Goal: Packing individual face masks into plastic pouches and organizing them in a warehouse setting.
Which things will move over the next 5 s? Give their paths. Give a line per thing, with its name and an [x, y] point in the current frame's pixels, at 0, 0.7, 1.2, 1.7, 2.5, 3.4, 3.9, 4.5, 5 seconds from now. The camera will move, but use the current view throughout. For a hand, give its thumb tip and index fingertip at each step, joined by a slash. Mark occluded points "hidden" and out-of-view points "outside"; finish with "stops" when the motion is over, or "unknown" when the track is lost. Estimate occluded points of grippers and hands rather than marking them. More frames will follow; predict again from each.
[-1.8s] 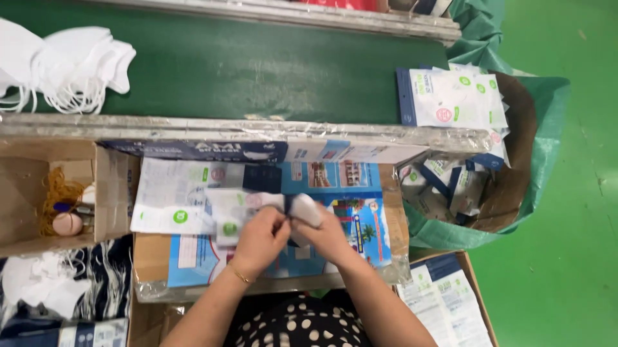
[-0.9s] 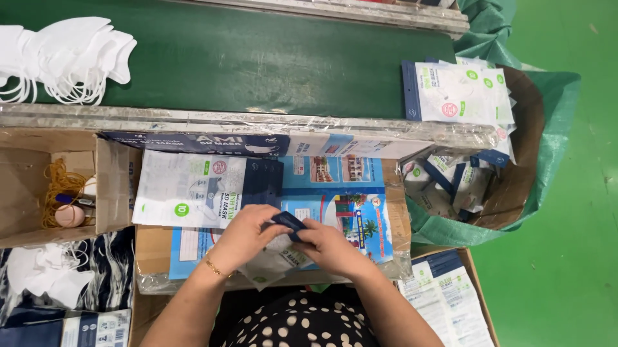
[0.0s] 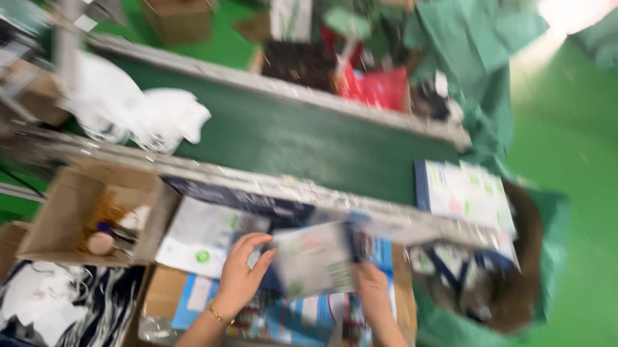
white and navy mask pouch: [315, 258] [446, 180] stops
stack of white masks: [169, 116] [172, 113] [288, 237] [320, 285] [323, 292] [317, 286] [331, 281] [300, 303] hidden
white and navy mask pouch: [212, 236] [212, 236] [212, 236] [212, 236] [212, 236] [237, 244] [290, 262] [293, 296] [308, 308]
left hand: [274, 253]/[270, 243] [195, 133]/[165, 106] [262, 234]/[274, 223] [307, 308]/[318, 260] [300, 303]/[326, 283] [266, 249]/[258, 251] [303, 291]/[299, 288] [299, 278]/[297, 275] [304, 298]/[304, 292]
right hand: [359, 267]/[354, 267] [314, 280]/[316, 274] [341, 264]/[330, 243] [311, 303]/[330, 263] [319, 302]/[317, 282] [329, 295]/[325, 284] [322, 279]/[326, 276] [301, 317]/[302, 314] [310, 305]/[311, 300]

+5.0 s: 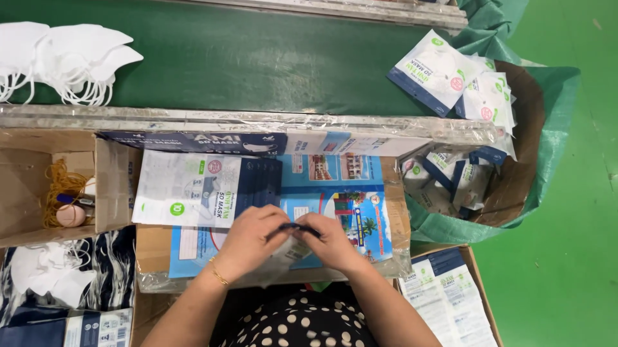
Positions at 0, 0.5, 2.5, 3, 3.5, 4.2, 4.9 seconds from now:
green sack lined with cardboard: [492, 169] [492, 169] [492, 169] [470, 163] [470, 158] [478, 148] [475, 138]
cardboard box of empty pouches: [444, 299] [444, 299] [444, 299] [444, 299] [444, 299] [444, 299] [462, 318]
right hand: [298, 237]/[298, 232] [298, 240]/[302, 237] [394, 198]/[397, 187] [467, 235]/[508, 225] [487, 210]/[504, 195] [477, 208]/[500, 201] [418, 256]/[423, 251]

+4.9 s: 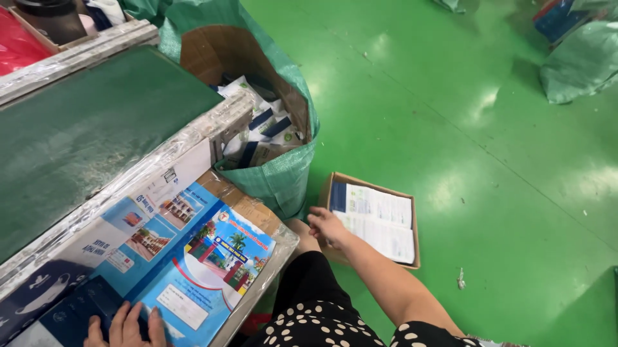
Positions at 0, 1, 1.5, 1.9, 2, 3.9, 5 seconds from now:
cardboard box of empty pouches: [372, 222] hidden hidden [298, 240] stops
stack of white masks: hidden outside outside [107, 306] [121, 289] [127, 322] hidden
white and navy mask pouch: [72, 318] [72, 318] [72, 318] [72, 318] [72, 318] hidden [165, 332]
left hand: [154, 317]/[134, 312] outside outside [123, 329]/[130, 309] [139, 322]/[114, 302] [139, 332]/[128, 325] [125, 310]/[122, 313]

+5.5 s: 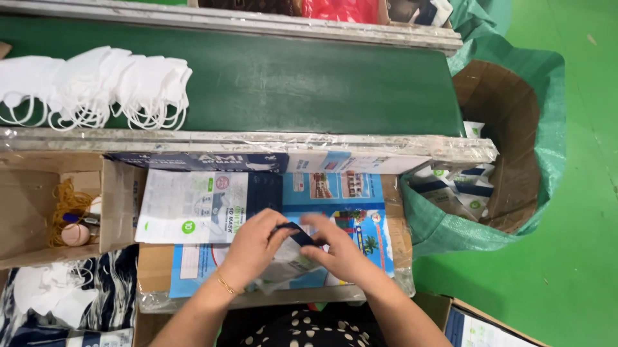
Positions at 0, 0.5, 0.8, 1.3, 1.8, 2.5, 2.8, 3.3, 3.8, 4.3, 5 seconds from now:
white and navy mask pouch: [285, 255] [259, 268] [380, 135] [406, 105] stops
stack of white masks: [154, 87] [154, 87] [149, 80] [273, 160] [309, 218] [387, 261] [323, 213] [282, 231] [308, 212] [292, 235] hidden
white and navy mask pouch: [205, 206] [205, 206] [205, 206] [205, 206] [205, 206] [204, 204] [203, 206] [238, 203] [260, 218] [278, 246] [339, 190]
left hand: [291, 230]/[287, 225] [282, 228]/[276, 224] [197, 109]/[154, 70] [252, 165]/[262, 150] [289, 241]/[297, 191] [251, 209]/[247, 191] [252, 206]/[245, 190] [274, 223]/[266, 213] [293, 225]/[287, 228] [279, 212]/[276, 212] [248, 171]/[237, 153]
right hand: [306, 247]/[304, 228] [315, 236]/[317, 233] [362, 202]/[350, 196] [339, 196]/[329, 176] [309, 237]/[325, 202] [350, 237]/[344, 228] [335, 227]/[330, 211] [292, 239]/[295, 224] [301, 231]/[299, 223] [299, 252]/[298, 235] [374, 203]/[367, 199]

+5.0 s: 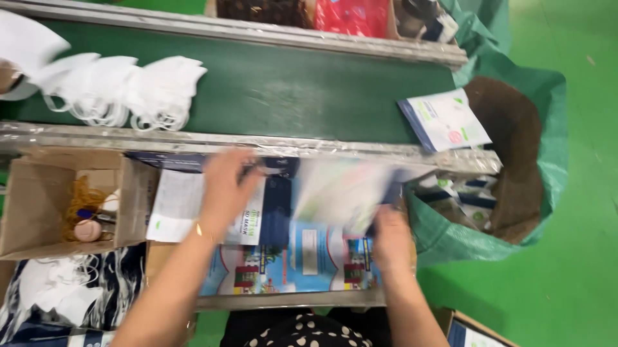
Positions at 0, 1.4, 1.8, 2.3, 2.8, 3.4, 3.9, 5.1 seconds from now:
white and navy mask pouch: [348, 196] [451, 119] stops
stack of white masks: [164, 90] [335, 236] [434, 245] [306, 232] [335, 224] hidden hidden hidden
white and navy mask pouch: [208, 207] [208, 207] [224, 203] [274, 200] [301, 221] [307, 268] [302, 260] [396, 160]
left hand: [261, 173]/[252, 156] [307, 247]/[319, 207] [266, 210]/[262, 197] [291, 230]/[285, 223] [303, 227]/[298, 223] [307, 240]/[302, 235] [305, 238]/[297, 237] [231, 178]/[223, 164]
right hand: [380, 211]/[373, 207] [310, 251]/[313, 224] [345, 235]/[347, 231] [302, 246]/[304, 232] [313, 245]/[309, 242] [312, 249]/[313, 237] [309, 244]/[306, 238] [399, 205]/[392, 202]

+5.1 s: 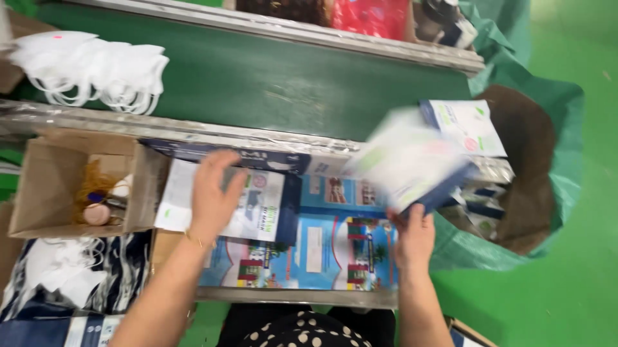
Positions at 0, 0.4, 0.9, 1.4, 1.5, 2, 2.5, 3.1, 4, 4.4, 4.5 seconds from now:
white and navy mask pouch: [410, 164] [481, 124] [481, 124] hidden hidden hidden hidden hidden hidden hidden hidden
stack of white masks: [130, 75] [145, 67] [262, 142] [320, 217] [321, 221] [326, 236] [423, 259] [300, 233] [315, 231] hidden hidden
white and navy mask pouch: [232, 202] [232, 202] [232, 202] [232, 202] [232, 202] [232, 202] [232, 200] [286, 200] [311, 240] [315, 257] [315, 259]
left hand: [244, 173]/[237, 159] [165, 93]/[134, 57] [241, 159]/[253, 139] [300, 233]/[301, 206] [296, 233]/[293, 190] [313, 241]/[327, 209] [289, 217]/[285, 197] [303, 230]/[300, 220] [298, 206]/[295, 207] [314, 237]/[312, 232] [316, 239]/[311, 236]
right hand: [408, 210]/[400, 206] [333, 241]/[335, 235] [333, 226]/[329, 212] [332, 232]/[337, 214] [335, 237]/[339, 219] [319, 250]/[324, 226] [384, 230]/[372, 230] [311, 231]/[313, 222] [315, 254]/[318, 228] [317, 247]/[319, 235] [317, 244]/[318, 240]

